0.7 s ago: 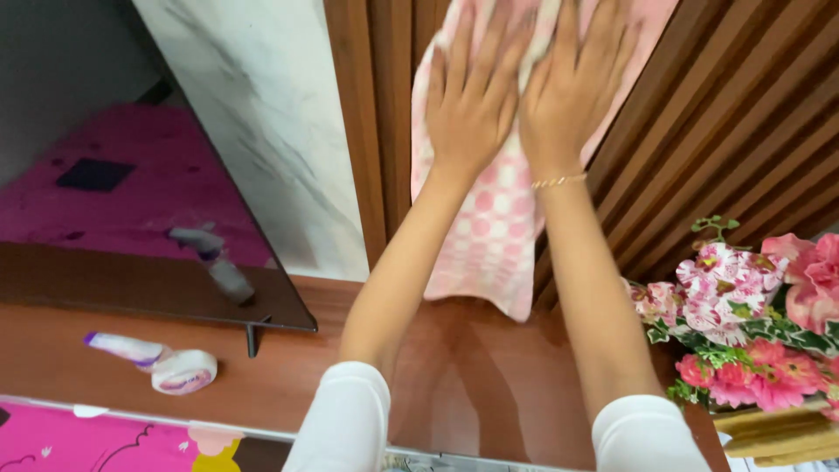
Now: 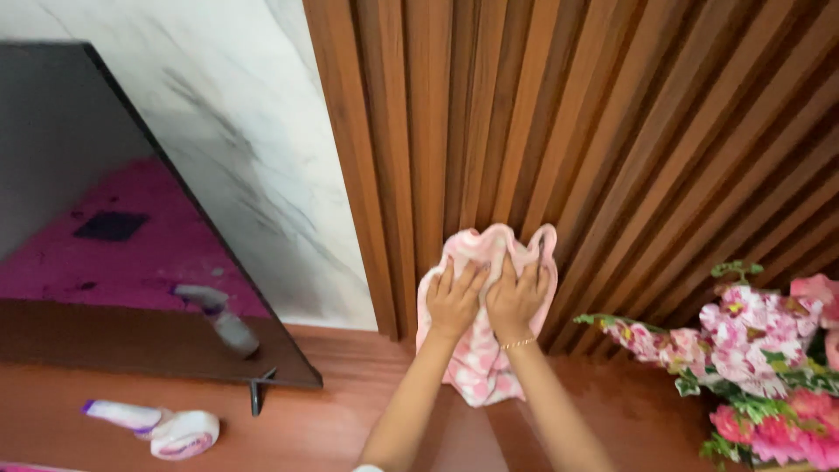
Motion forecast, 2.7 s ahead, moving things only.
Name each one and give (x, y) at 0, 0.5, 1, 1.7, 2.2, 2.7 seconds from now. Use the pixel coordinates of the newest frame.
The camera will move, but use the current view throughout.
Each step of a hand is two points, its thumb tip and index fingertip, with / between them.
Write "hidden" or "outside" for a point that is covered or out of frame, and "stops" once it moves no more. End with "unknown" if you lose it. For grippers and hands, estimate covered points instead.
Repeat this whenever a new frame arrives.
pink and white patterned cloth: (486, 309) (501, 189) (496, 184) (476, 328) (479, 341) hidden
left hand: (471, 279)/(485, 265) (490, 89)/(511, 44) (487, 62)/(490, 50) (466, 292)/(474, 278) (469, 310)/(485, 293) unknown
right hand: (502, 269)/(507, 247) (544, 83)/(556, 28) (554, 65)/(560, 38) (492, 292)/(497, 276) (497, 313)/(501, 294) unknown

